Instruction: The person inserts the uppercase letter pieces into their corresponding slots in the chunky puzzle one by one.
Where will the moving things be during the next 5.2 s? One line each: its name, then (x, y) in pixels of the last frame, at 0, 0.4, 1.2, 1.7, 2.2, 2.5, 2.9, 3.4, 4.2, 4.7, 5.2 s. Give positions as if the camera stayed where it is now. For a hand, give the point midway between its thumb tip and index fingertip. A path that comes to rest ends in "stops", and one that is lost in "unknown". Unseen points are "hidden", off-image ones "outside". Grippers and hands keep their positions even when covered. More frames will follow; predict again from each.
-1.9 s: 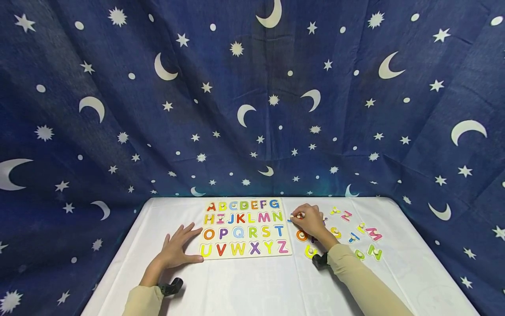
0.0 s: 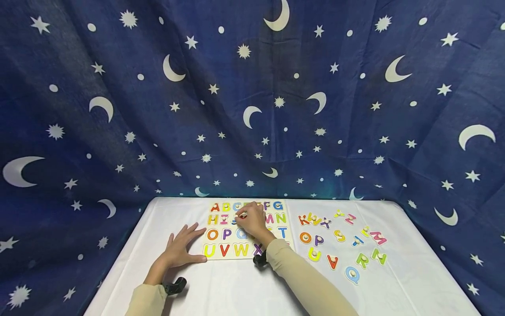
red letter K piece: (303, 219) (303, 219) (303, 219) (303, 219) (303, 219) (303, 219) (303, 219) (303, 219) (287, 215) (261, 210) (245, 216)
right hand: (237, 219) (236, 220) (236, 220) (252, 216) (284, 215) (298, 219) (303, 221) (304, 221) (290, 217) (262, 212) (245, 216)

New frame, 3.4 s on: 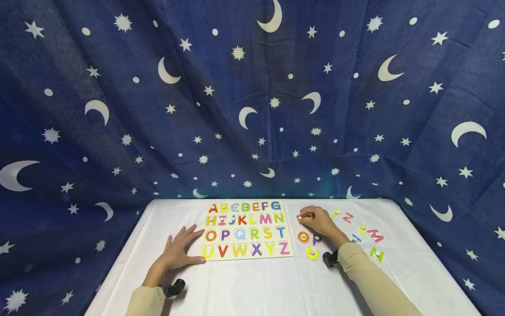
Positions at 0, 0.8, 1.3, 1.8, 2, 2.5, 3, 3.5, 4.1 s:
red letter K piece: (301, 219) (285, 215) (259, 210) (242, 217) stops
right hand: (302, 221) (287, 216) (259, 212) (243, 217) (240, 219) stops

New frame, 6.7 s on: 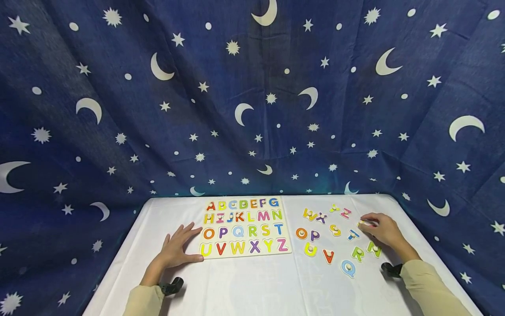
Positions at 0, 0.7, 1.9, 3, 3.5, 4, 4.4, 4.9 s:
yellow letter L piece: (361, 225) (362, 225) (328, 209) (266, 208) (252, 213) stops
right hand: (364, 225) (366, 226) (330, 210) (266, 207) (252, 213) (250, 217) stops

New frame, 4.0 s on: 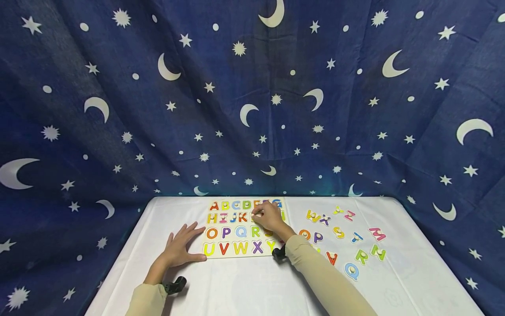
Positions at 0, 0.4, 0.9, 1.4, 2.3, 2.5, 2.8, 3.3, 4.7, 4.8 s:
right hand: (254, 217) (252, 218) (253, 218) (253, 217) (256, 215) (264, 212) (290, 210) (352, 214) (385, 235) (385, 236)

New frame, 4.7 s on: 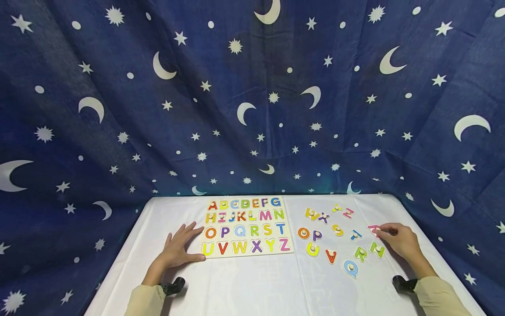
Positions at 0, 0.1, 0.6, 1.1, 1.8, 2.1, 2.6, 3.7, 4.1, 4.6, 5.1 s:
pink letter M piece: (375, 230) (375, 230) (370, 225) (346, 209) (304, 203) (288, 203) (269, 209) (265, 214) stops
right hand: (384, 233) (384, 233) (379, 226) (351, 209) (307, 203) (291, 204) (271, 209) (265, 215) (265, 215) (274, 215) (308, 214)

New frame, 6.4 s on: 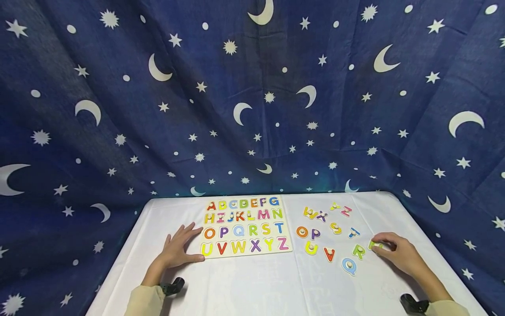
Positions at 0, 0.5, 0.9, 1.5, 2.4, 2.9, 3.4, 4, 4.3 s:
green letter N piece: (375, 245) (374, 246) (374, 246) (355, 229) (289, 207) (276, 211) stops
right hand: (375, 247) (378, 249) (378, 249) (359, 229) (292, 207) (278, 212) stops

